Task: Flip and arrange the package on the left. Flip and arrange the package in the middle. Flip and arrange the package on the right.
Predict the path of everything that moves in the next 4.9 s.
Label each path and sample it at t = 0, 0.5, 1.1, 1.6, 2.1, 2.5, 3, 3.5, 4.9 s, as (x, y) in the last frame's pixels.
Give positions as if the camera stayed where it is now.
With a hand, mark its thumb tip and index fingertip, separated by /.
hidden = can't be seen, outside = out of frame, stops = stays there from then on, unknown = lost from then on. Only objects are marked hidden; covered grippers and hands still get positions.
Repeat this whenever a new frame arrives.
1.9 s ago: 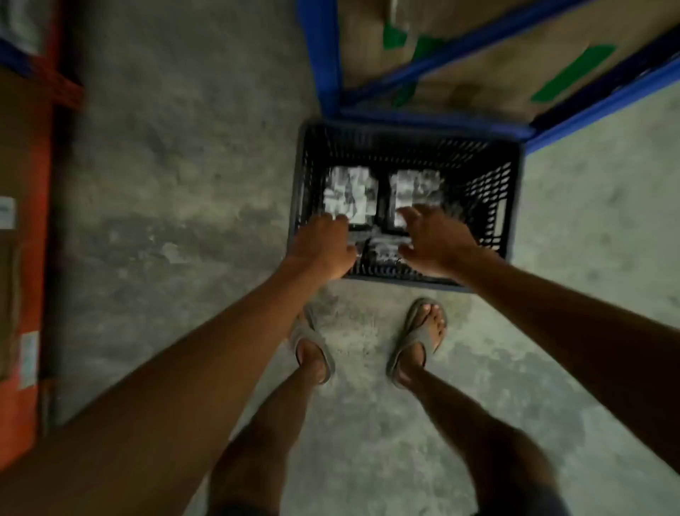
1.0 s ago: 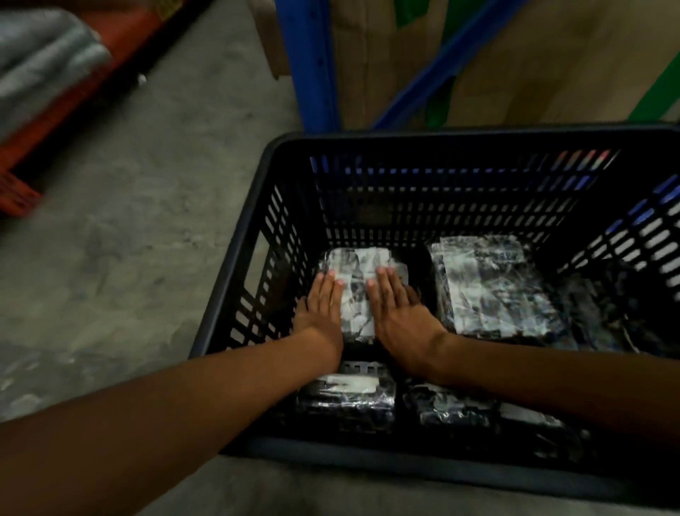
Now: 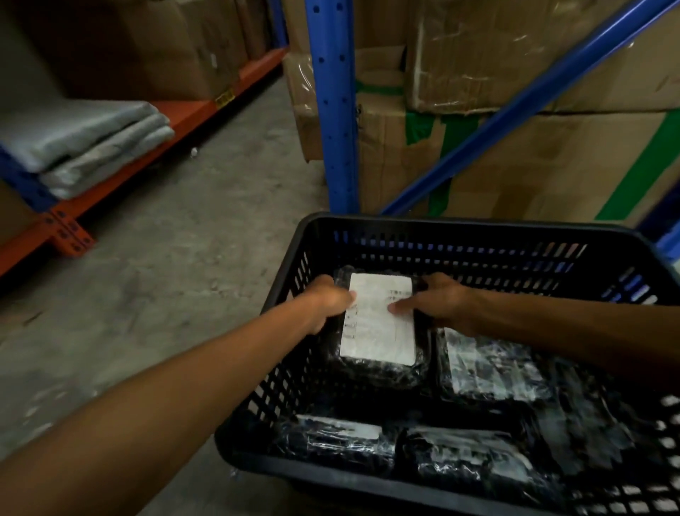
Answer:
black wrapped package with white label: (377, 325) (364, 356) (369, 383) stops
black wrapped package with white label: (335, 445) (335, 445) (350, 440) (375, 359) (377, 329) (368, 329) (425, 348) stops
black wrapped package with white label: (489, 367) (489, 367) (489, 367) (489, 367) (489, 367) (489, 367) (478, 349) (509, 292) (394, 307)
black wrapped package with white label: hidden hidden hidden hidden hidden hidden hidden (493, 384) (480, 356)
left hand: (356, 292)/(335, 288) (342, 321)/(327, 306) (299, 449)/(306, 437) (352, 286)/(351, 301) (359, 305)/(346, 298) (347, 311)/(336, 274) (458, 402)/(463, 318) (503, 250)/(468, 267) (439, 389)/(440, 340)
right hand: (387, 312)/(395, 304) (376, 342)/(402, 299) (371, 460)/(355, 429) (428, 272)/(413, 315) (394, 317)/(413, 314) (390, 332)/(394, 330) (526, 430)/(518, 339) (553, 255)/(535, 261) (493, 412)/(491, 351)

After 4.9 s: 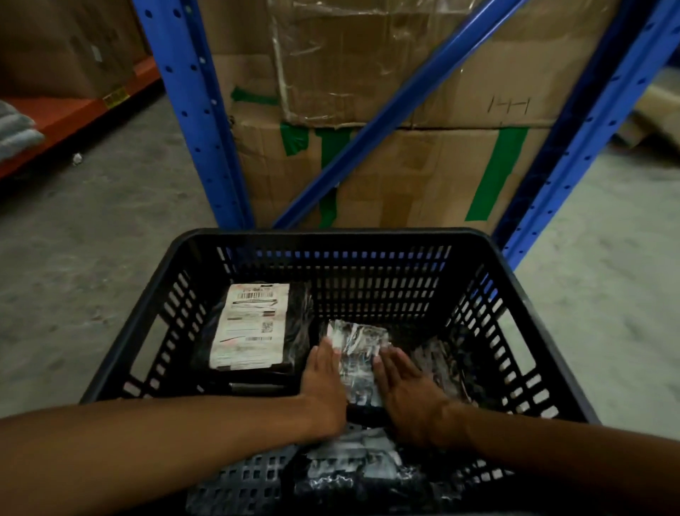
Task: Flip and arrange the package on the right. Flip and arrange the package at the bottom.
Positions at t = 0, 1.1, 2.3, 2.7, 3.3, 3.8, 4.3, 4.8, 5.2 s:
black wrapped package with white label: (358, 362) (376, 332) (362, 361) (349, 402) stops
black wrapped package with white label: (446, 367) (446, 367) (446, 367) (449, 404) (437, 399) (440, 340) (361, 341) (356, 345) (353, 344)
left hand: (336, 396)/(337, 346) (383, 281)/(369, 250) (346, 349)/(326, 323) (429, 436)/(419, 407) (464, 433)/(438, 436) (357, 259)/(380, 305) (342, 329)/(336, 317) (341, 361)/(318, 307) (340, 352)/(318, 307)
right hand: (383, 410)/(381, 351) (424, 265)/(410, 275) (378, 348)/(379, 334) (481, 405)/(453, 356) (473, 401)/(444, 375) (445, 245)/(436, 276) (372, 333)/(374, 324) (366, 348)/(391, 337) (367, 352)/(370, 356)

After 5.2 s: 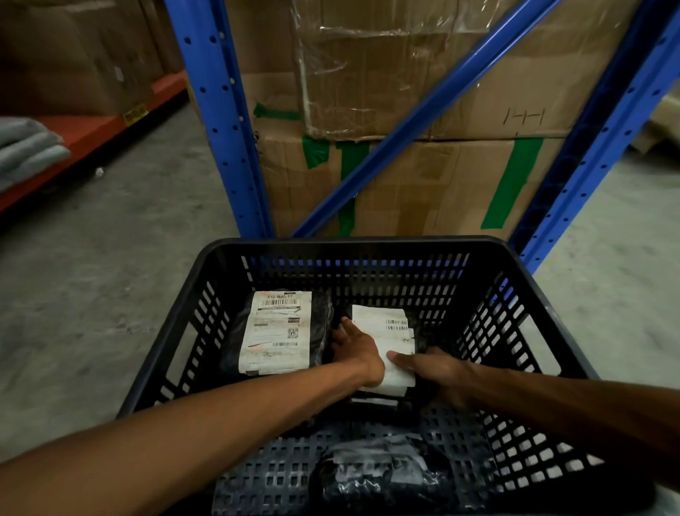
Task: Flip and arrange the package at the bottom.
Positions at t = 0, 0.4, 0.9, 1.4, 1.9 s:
black wrapped package with white label: (380, 349) (376, 355) (392, 387) stops
black wrapped package with white label: (382, 473) (382, 473) (384, 469) (405, 361) (386, 332)
left hand: (360, 359)/(338, 315) (392, 397)/(376, 335) (363, 486)/(338, 484) (386, 336)/(368, 336) (365, 326)/(358, 316)
right hand: (388, 359)/(391, 363) (398, 380)/(412, 322) (425, 485)/(405, 462) (424, 325)/(416, 335) (387, 308)/(385, 308)

